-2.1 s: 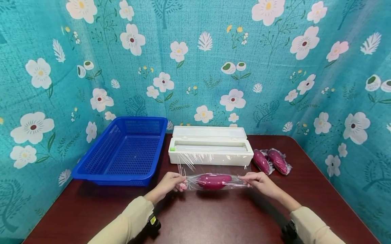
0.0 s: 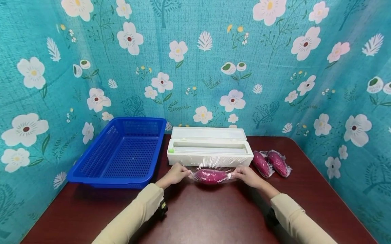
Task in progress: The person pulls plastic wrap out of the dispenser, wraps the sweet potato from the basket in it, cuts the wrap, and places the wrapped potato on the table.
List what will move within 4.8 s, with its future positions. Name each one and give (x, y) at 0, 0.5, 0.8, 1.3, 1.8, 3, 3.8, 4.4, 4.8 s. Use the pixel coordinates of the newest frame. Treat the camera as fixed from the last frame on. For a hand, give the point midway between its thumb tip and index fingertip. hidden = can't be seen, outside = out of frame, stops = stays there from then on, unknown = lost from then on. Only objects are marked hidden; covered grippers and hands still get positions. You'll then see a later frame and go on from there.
purple sweet potato in plastic wrap: (211, 176) (211, 172) (211, 168) (210, 166) (211, 164) (209, 168) stops
left hand: (192, 176) (192, 172) (190, 169) (189, 166) (195, 161) (197, 165) (184, 154) (179, 149) (179, 150)
right hand: (238, 177) (237, 172) (235, 165) (230, 169) (229, 168) (226, 170) (226, 173) (220, 170) (204, 158)

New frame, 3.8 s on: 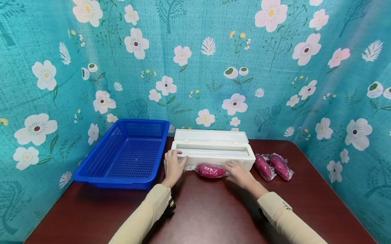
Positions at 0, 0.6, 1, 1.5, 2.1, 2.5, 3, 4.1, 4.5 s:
green slide cutter: (174, 152) (174, 152) (174, 152) (174, 152) (172, 154) (172, 155) (176, 153) (193, 153) (217, 154)
left hand: (187, 156) (182, 151) (182, 152) (181, 151) (178, 151) (178, 151) (180, 152) stops
right hand: (228, 174) (222, 171) (207, 160) (184, 149) (176, 151) (175, 150) (178, 151) (195, 153) (219, 154)

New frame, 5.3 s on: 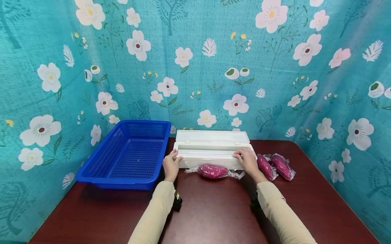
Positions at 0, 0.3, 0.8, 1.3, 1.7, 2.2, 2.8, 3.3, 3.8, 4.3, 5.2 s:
green slide cutter: (236, 155) (237, 156) (239, 156) (254, 158) stops
left hand: (183, 153) (183, 153) (184, 154) (185, 153) (185, 154) (183, 154) (185, 157) (189, 160) (195, 162) (196, 163) (198, 170)
right hand: (237, 155) (239, 156) (241, 157) (257, 157) (261, 157) (261, 158) (261, 157) (260, 155) (248, 162) (243, 165) (239, 169)

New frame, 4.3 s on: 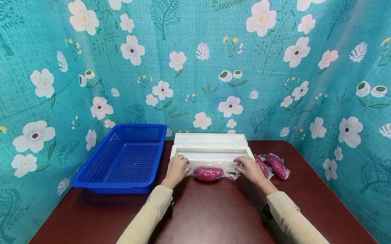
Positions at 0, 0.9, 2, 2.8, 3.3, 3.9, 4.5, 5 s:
purple sweet potato in plastic wrap: (208, 174) (208, 173) (209, 179) (212, 188) (212, 194) stops
left hand: (192, 165) (194, 171) (197, 178) (199, 192) (201, 193) (200, 192) (200, 196) (199, 192)
right hand: (238, 165) (234, 169) (225, 178) (228, 190) (230, 195) (229, 194) (232, 200) (233, 195)

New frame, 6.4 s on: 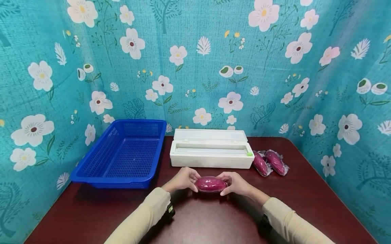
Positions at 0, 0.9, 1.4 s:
purple sweet potato in plastic wrap: (211, 184) (223, 183) (265, 185)
left hand: (203, 186) (209, 183) (211, 187)
right hand: (221, 187) (238, 188) (275, 194)

